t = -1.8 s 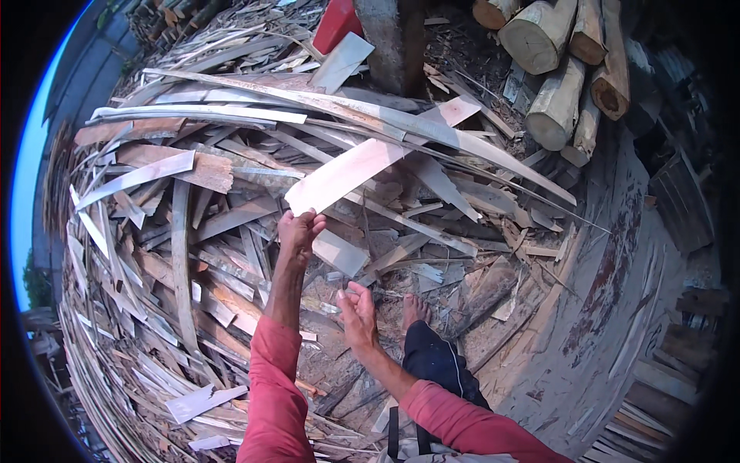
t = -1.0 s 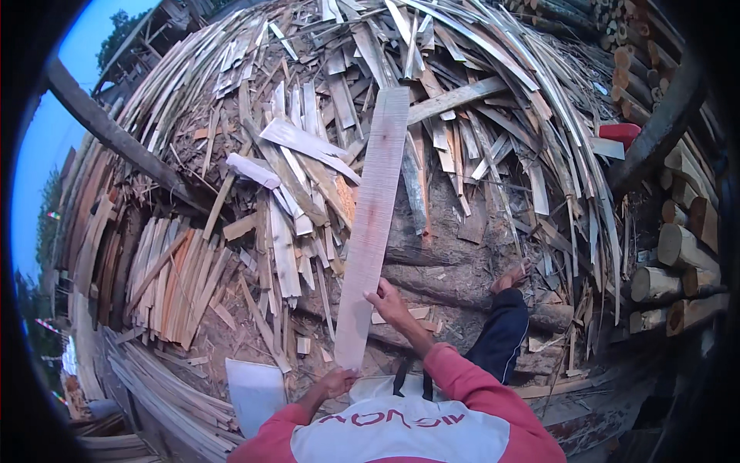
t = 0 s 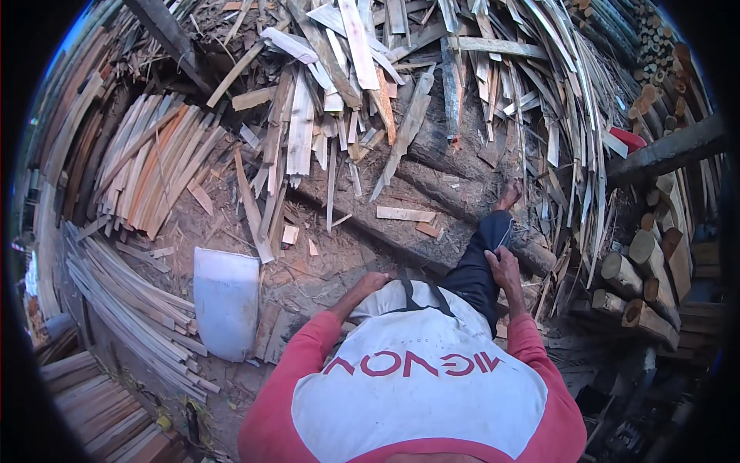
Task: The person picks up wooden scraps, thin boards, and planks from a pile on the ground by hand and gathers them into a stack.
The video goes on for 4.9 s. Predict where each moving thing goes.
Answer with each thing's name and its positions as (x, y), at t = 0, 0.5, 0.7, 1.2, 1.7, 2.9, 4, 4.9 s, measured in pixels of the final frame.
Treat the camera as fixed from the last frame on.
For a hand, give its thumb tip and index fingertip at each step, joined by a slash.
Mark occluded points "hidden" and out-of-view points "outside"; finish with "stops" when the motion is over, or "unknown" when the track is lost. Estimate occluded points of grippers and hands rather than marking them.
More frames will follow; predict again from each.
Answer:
rough notched grey-brown slab: (407, 130) (407, 130) (407, 130) (407, 130) (407, 130) (333, 222) (297, 190) (331, 199)
tapered tan plank: (251, 206) (251, 206) (251, 206) (251, 206) (251, 206) (253, 212) (325, 173) (355, 186)
left hand: (388, 279)/(383, 286) (386, 281)/(377, 288) (381, 290)/(375, 294) (363, 292)/(360, 305) (288, 298)/(283, 304) (278, 252)/(277, 259) (300, 269)/(301, 276) (289, 256)/(285, 252)
right hand: (488, 253)/(498, 257) (467, 253)/(472, 252) (445, 235)/(450, 232) (403, 176)/(405, 178) (399, 173)/(410, 175) (350, 278)/(355, 271) (316, 259)/(323, 250) (342, 259)/(356, 254)

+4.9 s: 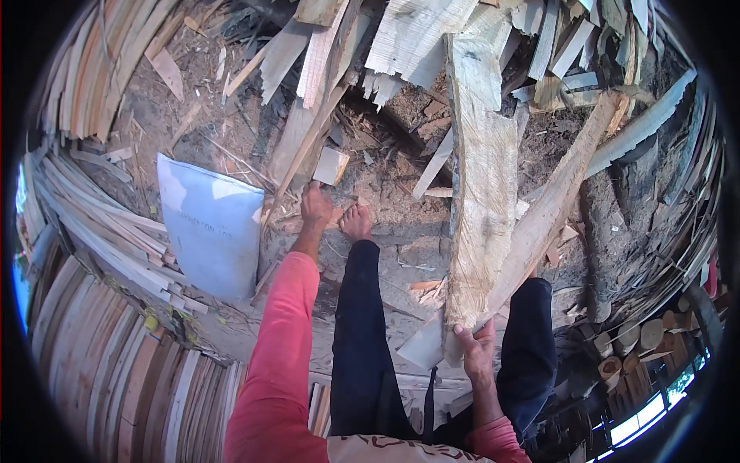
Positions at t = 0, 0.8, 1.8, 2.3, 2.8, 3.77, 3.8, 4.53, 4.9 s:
rough notched grey-brown slab: (481, 191) (467, 204) hidden hidden hidden hidden hidden hidden hidden
tapered tan plank: (552, 208) (523, 191) hidden hidden hidden hidden hidden hidden hidden
short narrow pale board: hidden (342, 199) outside outside outside outside outside outside hidden
left hand: (322, 191)/(314, 179) (321, 242)/(324, 236) (538, 153)/(516, 67) (247, 331)/(250, 329) (260, 290)/(266, 277) (397, 198)/(393, 188) (422, 171)/(415, 164) (643, 64)/(619, 50) unknown
right hand: (457, 328)/(474, 304) (444, 337)/(454, 310) (661, 307)/(667, 275) (477, 352)/(464, 342) (565, 390)/(552, 356) (705, 168)/(689, 165) (701, 153)/(686, 152) unknown

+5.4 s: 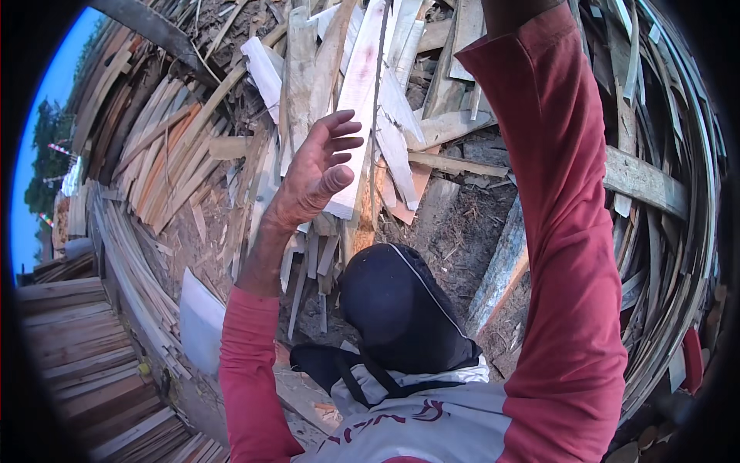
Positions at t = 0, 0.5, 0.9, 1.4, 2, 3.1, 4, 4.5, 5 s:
pinkish-white plank with red knots: (361, 93) (361, 93) (361, 93) (361, 93) (341, 97) (341, 113) (371, 140) (370, 140) (342, 128)
rough notched grey-brown slab: (299, 81) (299, 81) (299, 81) (305, 91) (309, 100) (320, 93) (327, 123) (327, 123) (346, 119)
tapered tan plank: (328, 64) (328, 64) (328, 64) (328, 64) (324, 69) (340, 74) (365, 118) (365, 118) (383, 89)
long thin bark-edged strip: (408, 101) (321, 98) (261, 163) (280, 135) (312, 146) (314, 121) (311, 152) (311, 152) (330, 148)
thin greyish-white board: (394, 156) (394, 156) (394, 156) (344, 146) (347, 153) (344, 183) (361, 215) (358, 220) (328, 207)
left hand: (357, 171)/(356, 128) (338, 126)/(338, 122) (261, 110)/(267, 106) (307, 160)/(278, 158) (308, 169)/(273, 166) (309, 171)/(290, 165) (259, 157)/(247, 163) (257, 157)/(256, 160) (277, 173)/(261, 166)

